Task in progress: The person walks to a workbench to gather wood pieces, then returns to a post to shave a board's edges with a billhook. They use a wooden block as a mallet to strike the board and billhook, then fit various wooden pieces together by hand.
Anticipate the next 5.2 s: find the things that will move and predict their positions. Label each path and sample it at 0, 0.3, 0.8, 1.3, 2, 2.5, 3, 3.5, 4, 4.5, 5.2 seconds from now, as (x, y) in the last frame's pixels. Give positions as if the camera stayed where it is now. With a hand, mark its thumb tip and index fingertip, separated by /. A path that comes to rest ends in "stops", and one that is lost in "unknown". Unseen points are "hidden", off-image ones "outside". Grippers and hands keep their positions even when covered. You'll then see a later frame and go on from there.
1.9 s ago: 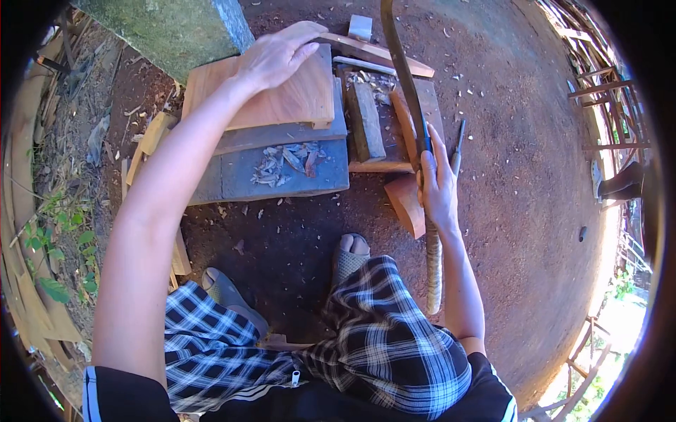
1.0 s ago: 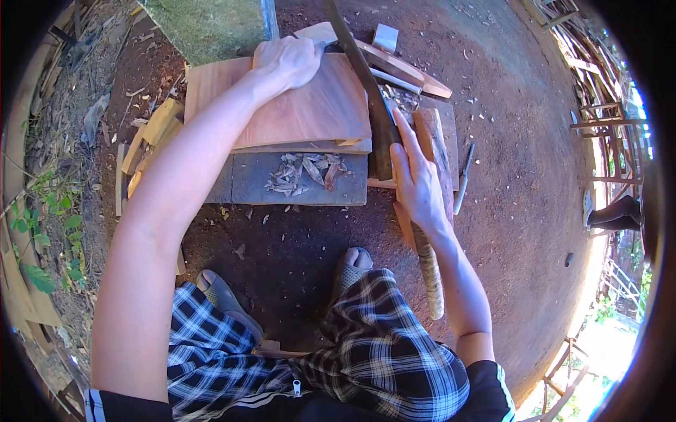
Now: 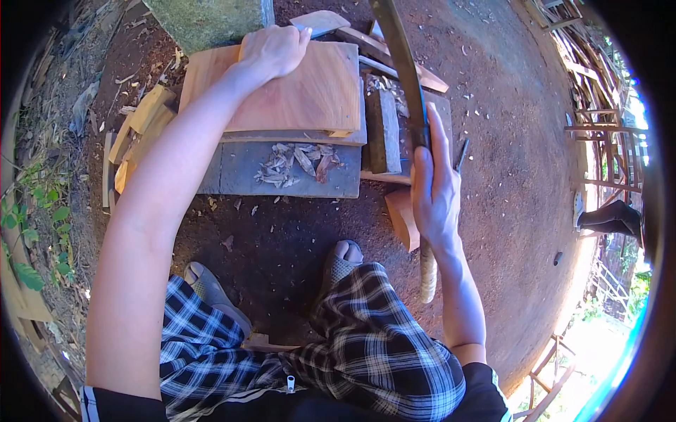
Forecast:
long-handled billhook: (419, 127) (415, 140) (427, 153) (415, 153) (418, 155) (436, 145) (416, 142) (418, 140) (451, 133) (451, 146) (455, 192)
wide reddish wooden board: (272, 90) (271, 90) (274, 91) (277, 91) (279, 91) (280, 92) (282, 89) (285, 90) (289, 88) (301, 85) (307, 90)
left hand: (309, 30)/(286, 47) (310, 30)/(290, 47) (310, 32)/(289, 47) (311, 30)/(290, 45) (314, 30)/(291, 44) (316, 33)/(292, 47) (318, 34)/(295, 46) (316, 31)/(291, 45) (316, 36)/(294, 50) (339, 39)/(310, 44) (349, 52)/(343, 42)
right hand: (422, 149)/(431, 109) (425, 169)/(428, 130) (439, 191)/(444, 147) (429, 178)/(429, 140) (430, 178)/(430, 142) (445, 175)/(450, 127) (428, 165)/(431, 129) (430, 159)/(432, 121) (457, 160)/(466, 115) (456, 170)/(466, 136) (457, 212)/(467, 196)

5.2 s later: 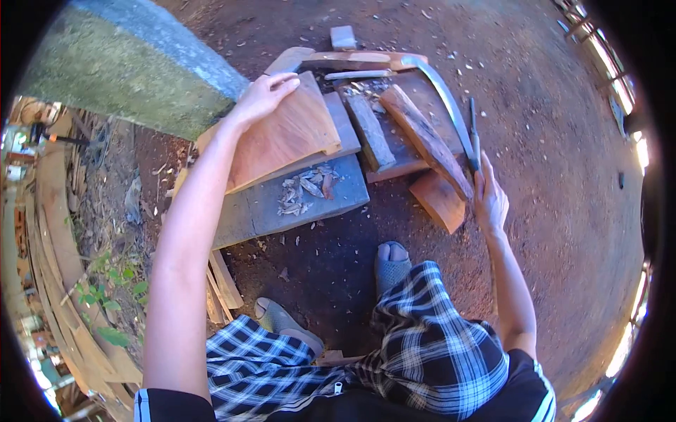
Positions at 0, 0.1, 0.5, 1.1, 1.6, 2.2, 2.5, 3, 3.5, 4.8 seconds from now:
long-handled billhook: (470, 156) (466, 159) (449, 249) stops
wide reddish wooden board: (272, 133) (267, 132) (243, 146) (237, 125) (236, 140) (240, 150) (240, 148) (272, 137) (273, 160) (267, 160)
left hand: (296, 84)/(293, 76) (280, 88)/(277, 77) (204, 194)/(194, 173) (237, 166)/(212, 166) (241, 184)/(221, 184) (249, 181)/(220, 178) (253, 184)/(208, 175) (196, 160)/(216, 149) (192, 202)/(222, 179) (262, 200)/(228, 194)
right hand: (479, 175)/(483, 154) (476, 178)/(478, 157) (318, 168)/(282, 136) (305, 127)/(258, 117) (300, 136)/(249, 140) (297, 149)/(247, 157) (298, 152)/(249, 153) (358, 64)/(345, 72) (337, 74)/(323, 92) (316, 155)/(276, 161)

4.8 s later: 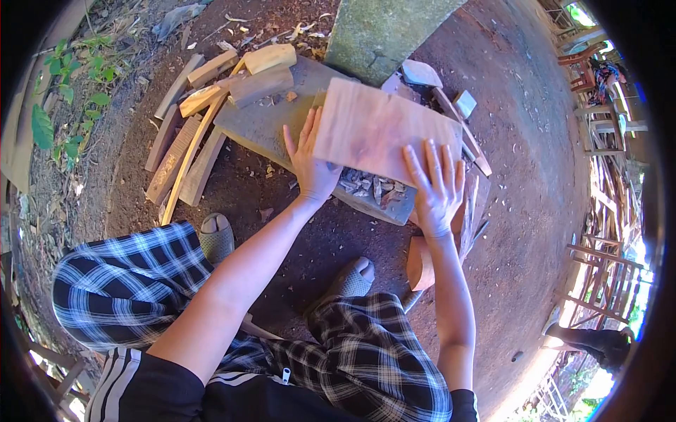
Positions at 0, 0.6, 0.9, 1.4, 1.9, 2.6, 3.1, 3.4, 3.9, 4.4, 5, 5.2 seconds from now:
left hand: (338, 148)/(324, 114) (342, 154)/(327, 119) (343, 152)/(323, 121) (337, 155)/(323, 121) (337, 154)/(323, 126) (294, 113)/(292, 101) (329, 107)/(320, 98) (331, 108)/(324, 99) (330, 107)/(323, 97) (329, 126)/(332, 115) (359, 127)/(360, 115) (352, 128)/(356, 114)
right hand: (426, 173)/(407, 147) (430, 169)/(409, 141) (433, 167)/(410, 141) (428, 167)/(408, 142) (427, 170)/(409, 141) (455, 236)/(474, 227) (451, 221)/(451, 217) (460, 217)/(463, 214) (396, 158)/(391, 144) (356, 129)/(355, 115) (369, 126)/(361, 120) (365, 127)/(356, 121)

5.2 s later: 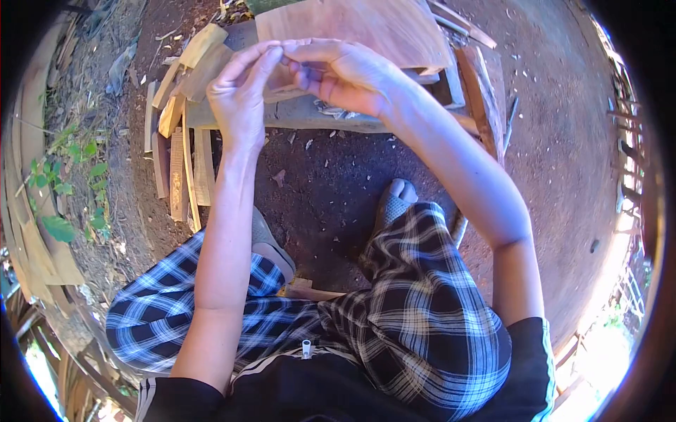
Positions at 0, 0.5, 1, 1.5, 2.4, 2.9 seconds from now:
long wooden mallet block: (481, 100) (481, 100) (479, 96) (506, 108) (494, 105) (485, 73)
left hand: (278, 56)/(273, 41) (280, 67)/(279, 58) (278, 66)/(276, 58) (278, 68)/(278, 60) (279, 69)/(278, 60) (284, 71)/(282, 63)
right hand: (290, 46)/(281, 47) (475, 74)/(469, 65) (473, 117)/(497, 106) (506, 114)/(498, 114) (482, 107)/(493, 108) (478, 94)/(489, 75)

